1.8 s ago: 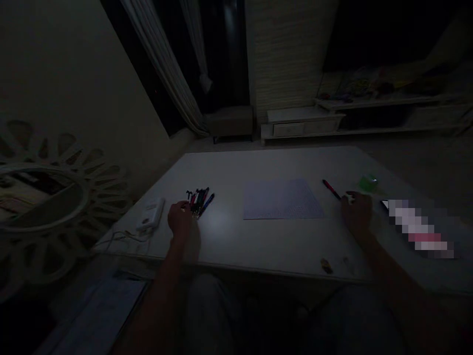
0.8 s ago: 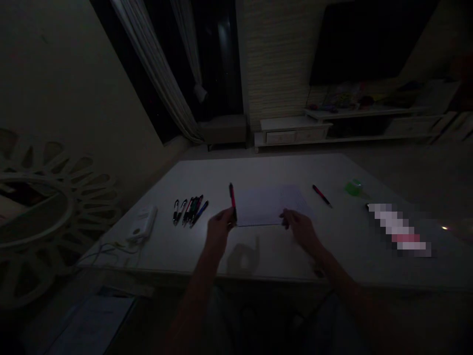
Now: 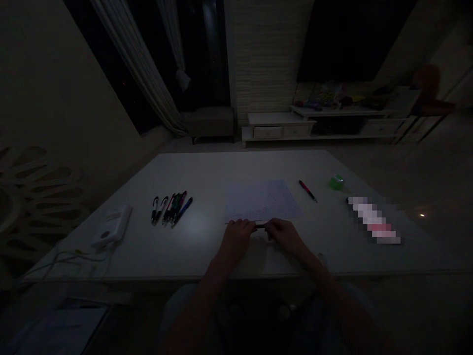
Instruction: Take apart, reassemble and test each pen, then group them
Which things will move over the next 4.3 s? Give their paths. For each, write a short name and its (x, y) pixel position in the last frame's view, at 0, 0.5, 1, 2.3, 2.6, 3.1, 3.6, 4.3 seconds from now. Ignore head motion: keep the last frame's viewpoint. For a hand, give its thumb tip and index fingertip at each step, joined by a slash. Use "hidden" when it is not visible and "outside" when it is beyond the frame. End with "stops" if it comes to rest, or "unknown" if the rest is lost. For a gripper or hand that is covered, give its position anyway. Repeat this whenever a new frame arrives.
right hand: (265, 224)/(267, 233) (263, 224)/(263, 234) (262, 231)/(264, 223) (261, 226)/(264, 214) stops

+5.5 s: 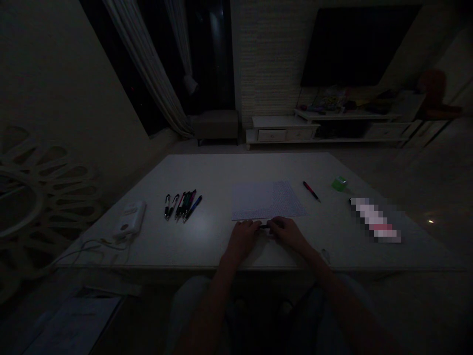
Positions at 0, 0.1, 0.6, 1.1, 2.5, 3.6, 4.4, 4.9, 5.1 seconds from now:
red click pen: (261, 227) (262, 227) (234, 222) (245, 228) (249, 230) (261, 230) (262, 230) (258, 226) (259, 226)
thin pen refill: hidden hidden (251, 218) (257, 227) (274, 227) stops
left hand: (259, 231)/(261, 226) (258, 231)/(260, 227) (234, 226)/(238, 224) (245, 232)/(248, 231) (251, 234)/(254, 234) (220, 232)/(224, 226) (267, 234)/(267, 232) (261, 228)/(263, 226) (261, 228)/(263, 227)
right hand: (269, 225)/(268, 226) (270, 225)/(270, 228) (281, 221)/(280, 216) (267, 229)/(267, 228) (285, 228)/(284, 227) (323, 235)/(323, 224) (284, 229)/(284, 229) (289, 228)/(287, 230) (289, 229)/(288, 230)

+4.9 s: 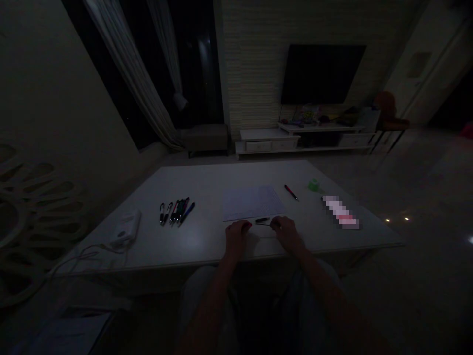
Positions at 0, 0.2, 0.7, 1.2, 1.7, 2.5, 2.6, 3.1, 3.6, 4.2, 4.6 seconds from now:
thin pen refill: (263, 225) (263, 225) (260, 228) (250, 222) (252, 226) (251, 227) (251, 226) (250, 227) (251, 227) hidden hidden
left hand: (249, 227)/(251, 225) (249, 227)/(251, 226) (252, 232)/(254, 231) (244, 227)/(245, 228) (244, 231)/(246, 232) (243, 232)/(246, 232) (243, 232)/(246, 232) (243, 233)/(246, 232) (243, 233)/(245, 233) (246, 234)/(248, 232) (248, 236)/(249, 232)
right hand: (272, 225)/(271, 226) (273, 225)/(272, 227) (264, 232)/(261, 224) (263, 224)/(263, 224) (262, 225)/(259, 225) (266, 218)/(265, 217) (267, 219)/(265, 219) (269, 224)/(267, 225) (269, 224)/(267, 224) (264, 228)/(262, 227) (257, 228)/(257, 231)

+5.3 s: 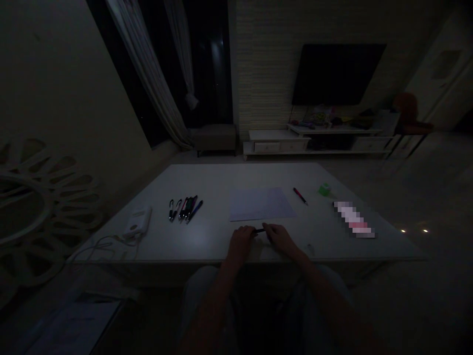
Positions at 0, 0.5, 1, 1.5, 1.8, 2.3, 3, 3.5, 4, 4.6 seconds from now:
red click pen: (256, 232) (257, 232) (258, 232) (258, 233) (257, 233) (258, 233) (258, 232) (254, 228) (244, 218) (261, 193)
left hand: (254, 235)/(255, 232) (254, 236)/(255, 233) (254, 237)/(256, 234) (254, 237)/(257, 234) (255, 237)/(256, 235) (255, 238)/(257, 234) (258, 236)/(258, 233) (252, 233)/(254, 230) (236, 221)/(236, 211) (243, 233)/(247, 227)
right hand: (264, 225)/(266, 236) (263, 226)/(265, 236) (263, 226)/(266, 237) (263, 229)/(267, 240) (263, 228)/(267, 241) (263, 228)/(267, 239) (263, 227)/(271, 240) (259, 223)/(266, 235) (248, 220)/(249, 222) (268, 182)/(266, 197)

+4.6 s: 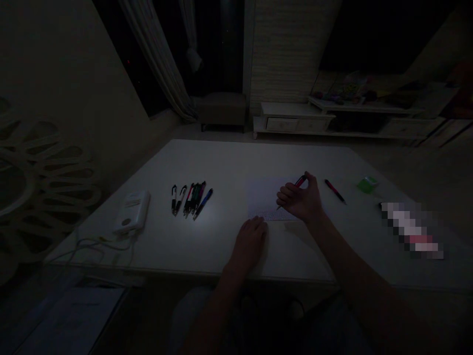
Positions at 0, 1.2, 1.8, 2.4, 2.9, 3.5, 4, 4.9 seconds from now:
red click pen: (295, 188) (282, 200) (279, 198) (326, 192) (335, 189) (322, 187) stops
red click pen: (188, 197) (188, 197) (188, 197) (188, 197) (188, 197) (188, 197) (187, 196) (271, 199)
left hand: (264, 234)/(268, 226) (263, 234)/(269, 228) (264, 235)/(269, 228) (262, 232)/(267, 225) (263, 230)/(269, 222) (190, 206)/(190, 204) (183, 204)/(180, 210) (278, 214)/(276, 216)
right hand: (306, 174)/(300, 193) (266, 201)/(264, 204) (266, 201)/(265, 206) (318, 195)/(323, 182) (338, 195)/(338, 187) (326, 195)/(327, 188) (347, 196)/(343, 192) (294, 223)/(284, 234)

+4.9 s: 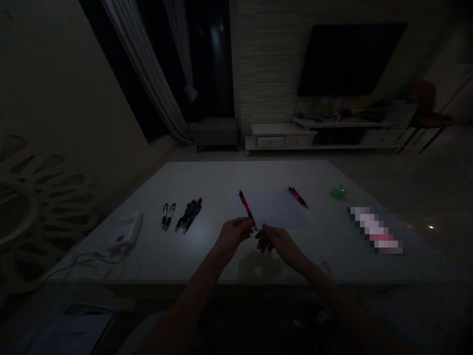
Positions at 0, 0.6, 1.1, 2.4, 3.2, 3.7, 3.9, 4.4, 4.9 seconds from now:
red click pen: (248, 210) (265, 229) (262, 234) (258, 236) (241, 234) (245, 241) (247, 242) stops
thin pen refill: hidden hidden hidden hidden (252, 233) (255, 240) (258, 242) (259, 244) (272, 249)
left hand: (252, 222)/(253, 225) (260, 234)/(262, 233) (256, 239)/(259, 238) (253, 242)/(256, 242) (242, 238)/(244, 240) (245, 244)/(247, 245) (246, 247)/(247, 248) stops
right hand: (264, 229)/(259, 241) (276, 226)/(278, 243) (271, 231)/(273, 237) (267, 235)/(268, 234) (272, 232)/(272, 230) (264, 238)/(264, 237) (267, 240)/(267, 241) (276, 243)/(275, 242) (284, 251)/(284, 254)

